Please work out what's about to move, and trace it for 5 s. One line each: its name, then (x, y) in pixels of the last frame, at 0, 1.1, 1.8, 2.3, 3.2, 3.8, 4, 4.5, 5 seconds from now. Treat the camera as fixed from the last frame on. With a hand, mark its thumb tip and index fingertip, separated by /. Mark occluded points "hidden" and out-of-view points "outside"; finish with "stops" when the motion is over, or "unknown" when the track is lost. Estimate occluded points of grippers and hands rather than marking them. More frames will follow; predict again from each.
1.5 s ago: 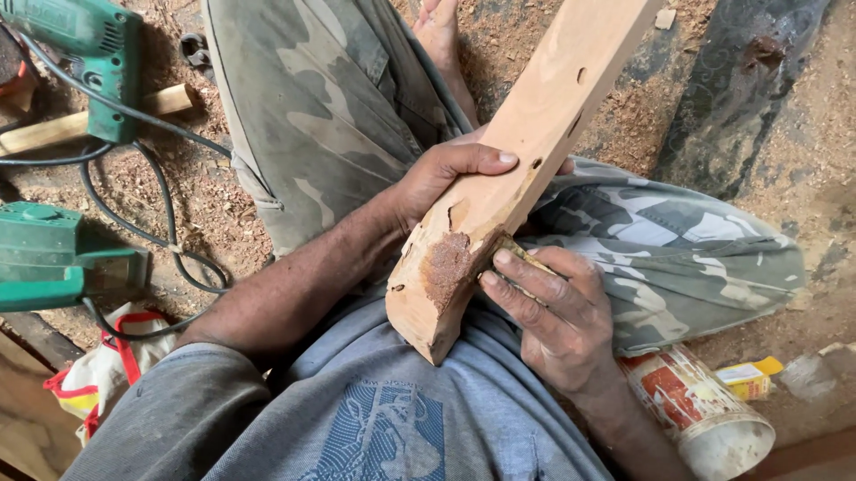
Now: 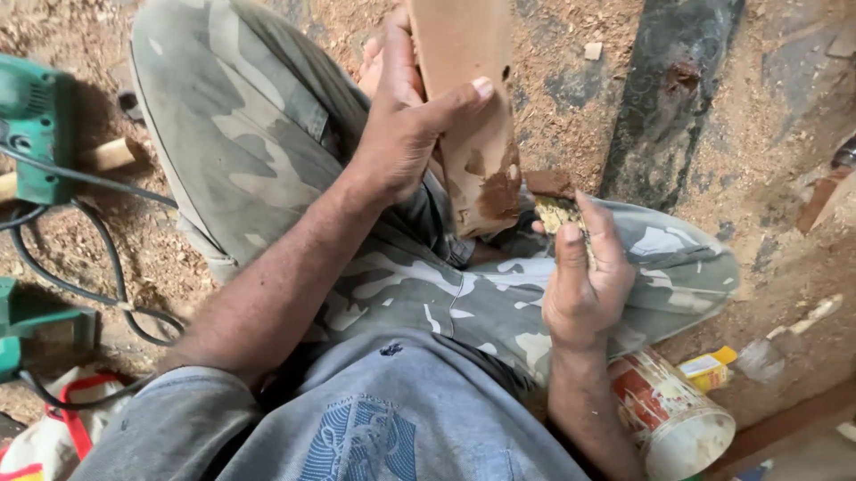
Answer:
shaped wooden plank: (465, 80) (464, 72) (464, 60) (486, 81) outside outside outside (507, 18) (484, 27)
small yellowish putty scraper: (552, 203) (511, 179) (553, 179) (546, 171) (730, 139) (688, 92) (691, 81) (675, 94) (657, 130)
left hand: (480, 90)/(441, 6) (477, 93)/(443, 26) (480, 106)/(440, 32) (511, 142)/(452, 73) (526, 31)/outside outside outside (519, 40)/(488, 4) (507, 54)/(481, 14)
right hand: (570, 229)/(573, 195) (514, 195)/(516, 166) (557, 193)/(553, 163) (547, 208)/(549, 170) (738, 154)/(739, 131) (693, 113)/(678, 101) (699, 104)/(679, 96) (682, 112)/(659, 102) (670, 133)/(666, 115)

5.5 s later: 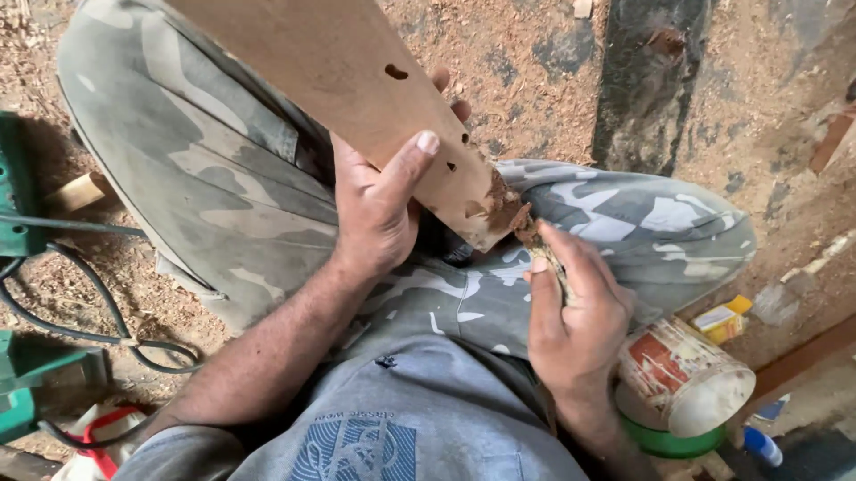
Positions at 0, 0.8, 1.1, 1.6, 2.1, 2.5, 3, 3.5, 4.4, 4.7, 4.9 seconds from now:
shaped wooden plank: (348, 87) (328, 114) (318, 103) (310, 105) (309, 96) (317, 97) (317, 81) (303, 80) (315, 108) (330, 107) (318, 104)
small yellowish putty scraper: (535, 240) (477, 236) (491, 249) (470, 256) (496, 245) (463, 232) (460, 258) (658, 73) (659, 85) (500, 262) (466, 222)
left hand: (431, 144)/(398, 81) (409, 164)/(372, 112) (407, 162)/(367, 107) (400, 165)/(356, 100) (402, 164)/(360, 99) (408, 158)/(353, 82) (414, 160)/(354, 83) (422, 149)/(349, 64) (403, 162)/(352, 97) (412, 161)/(373, 111) (406, 159)/(379, 112)
right hand: (545, 262)/(549, 227) (474, 280)/(461, 243) (486, 271)/(480, 239) (477, 284)/(463, 247) (494, 278)/(486, 247) (462, 277)/(457, 238) (483, 285)/(469, 255) (671, 81)/(672, 66) (654, 111)/(654, 77) (501, 273)/(502, 244) (464, 258)/(464, 226)

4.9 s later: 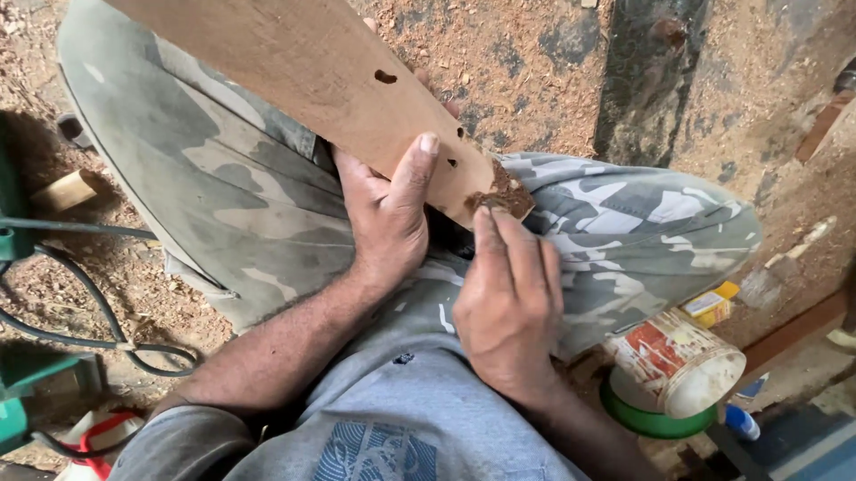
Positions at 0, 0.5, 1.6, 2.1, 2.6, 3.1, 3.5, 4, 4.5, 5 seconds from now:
shaped wooden plank: (341, 87) (334, 75) (332, 69) (343, 74) (348, 92) (409, 207) (476, 234) (485, 230) stops
small yellowish putty scraper: (490, 208) (484, 233) (475, 229) (479, 216) (529, 298) (660, 401) (578, 379) (493, 359) (507, 373) (489, 372)
left hand: (431, 144)/(401, 97) (418, 136)/(390, 91) (418, 134)/(391, 79) (421, 132)/(384, 76) (417, 148)/(394, 75) (330, 152)/(418, 104) (468, 158)/(517, 170) (493, 182)/(526, 196) stops
right hand: (487, 245)/(488, 212) (497, 255)/(486, 219) (494, 269)/(480, 233) (482, 266)/(464, 227) (537, 329)/(536, 306) (678, 425)/(692, 401) (629, 404)/(634, 384) (525, 385)/(482, 381) (553, 409)/(500, 399) (526, 419)/(481, 400)

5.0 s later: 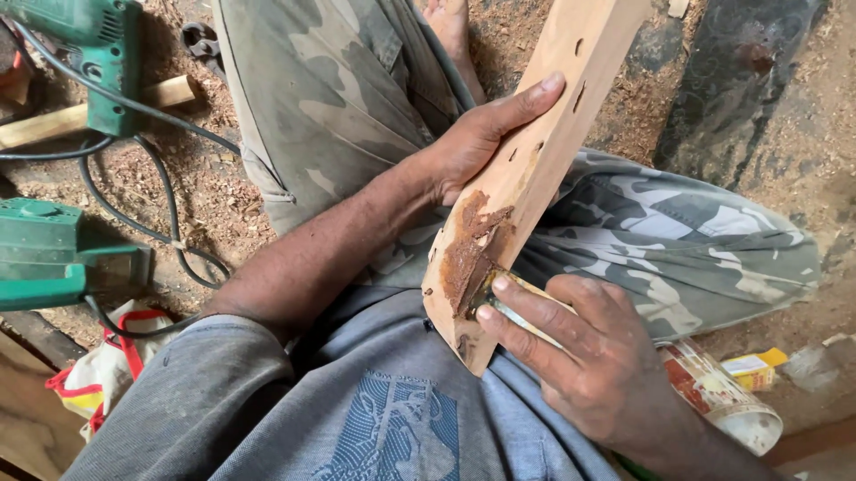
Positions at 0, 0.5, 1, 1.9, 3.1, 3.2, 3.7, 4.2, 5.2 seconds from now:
shaped wooden plank: (531, 154) (535, 151) (536, 146) (530, 139) (516, 145) (509, 142) (509, 145) (518, 157) (519, 153)
small yellowish putty scraper: (502, 291) (524, 255) (537, 245) (514, 262) (502, 340) (535, 326) (570, 286) (495, 267) (505, 267)
left hand: (545, 85)/(575, 128) (550, 75)/(578, 123) (549, 76)/(578, 120) (545, 67)/(569, 122) (533, 67)/(553, 100) (524, 55)/(555, 97) (521, 45)/(562, 78) (540, 72)/(569, 105) (542, 69)/(568, 98)
right hand: (532, 355)/(488, 312) (550, 313)/(515, 271) (575, 318)/(525, 273) (539, 328)/(497, 284) (526, 393)/(505, 363) (561, 381)/(551, 349) (636, 329)/(641, 297) (516, 311)/(481, 292) (539, 320)/(504, 286)

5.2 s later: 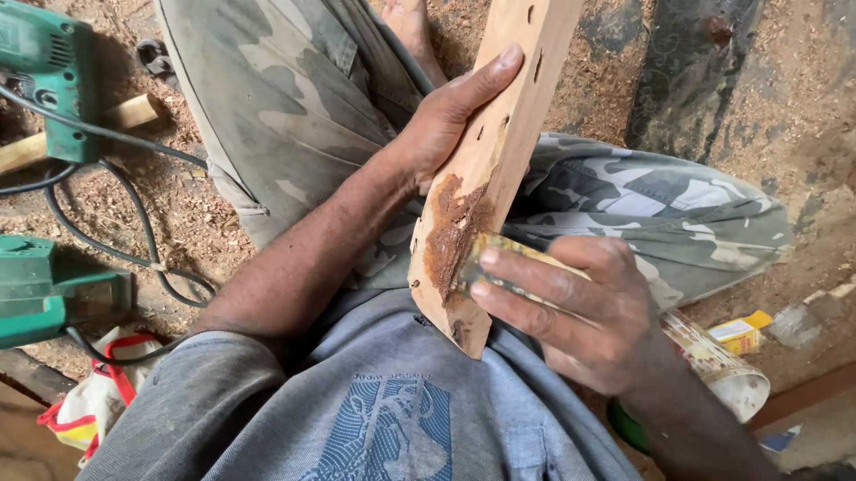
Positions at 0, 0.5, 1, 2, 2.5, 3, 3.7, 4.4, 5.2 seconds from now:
shaped wooden plank: (495, 147) (492, 141) (475, 104) (561, 206) (529, 210) (512, 263) (510, 254) (511, 260) (604, 189)
small yellowish putty scraper: (488, 263) (513, 239) (694, 199) (749, 6) outside (714, 304) (665, 278) (639, 276) (785, 268)
left hand: (506, 60)/(539, 86) (503, 61)/(534, 92) (468, 5)/(494, 36) (521, 258)/(534, 205) (492, 240)/(529, 212) (480, 273)/(508, 252) (487, 264)/(507, 248) (487, 270)/(505, 254) (573, 219)/(592, 176)
right hand: (529, 313)/(488, 284) (548, 296)/(506, 265) (671, 246)/(669, 208) (806, 27)/outside outside (694, 320)/(706, 304) (654, 313)/(652, 288) (607, 306)/(619, 277) (785, 280)/(812, 264)

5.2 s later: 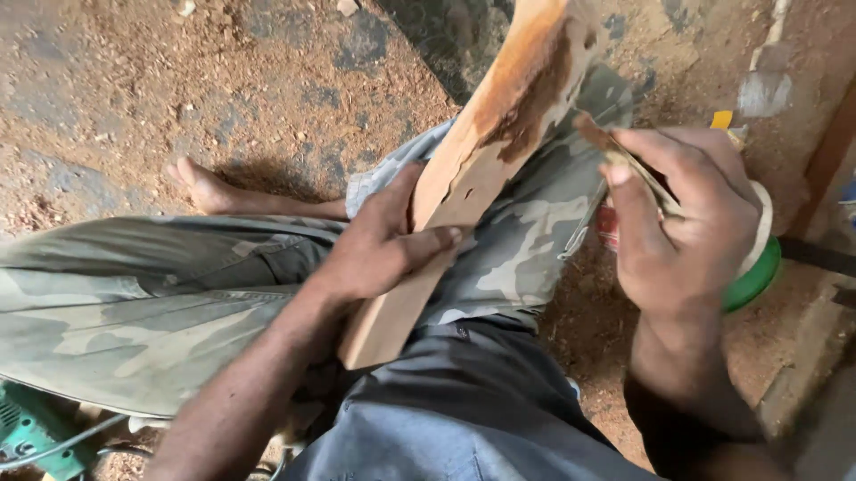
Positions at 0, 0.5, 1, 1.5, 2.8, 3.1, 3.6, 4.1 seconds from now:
shaped wooden plank: (461, 187) (454, 168) (445, 171) (430, 168) (467, 228) (467, 226) (417, 178) (400, 147)
small yellowish putty scraper: (618, 158) (500, 44) (458, 127) (525, 145) (539, 157) (533, 152) (600, 42) hidden
left hand: (455, 235)/(449, 182) (458, 228)/(436, 167) (454, 222)/(430, 160) (434, 217)/(430, 158) (467, 259)/(474, 213) (467, 256)/(472, 212) (418, 224)/(416, 171) (395, 211)/(396, 159)
right hand: (627, 167)/(634, 138) (537, 81)/(513, 52) (480, 164)/(459, 130) (544, 179)/(521, 148) (554, 194)/(524, 172) (549, 199)/(517, 170) (609, 56)/(597, 25) (464, 1)/outside

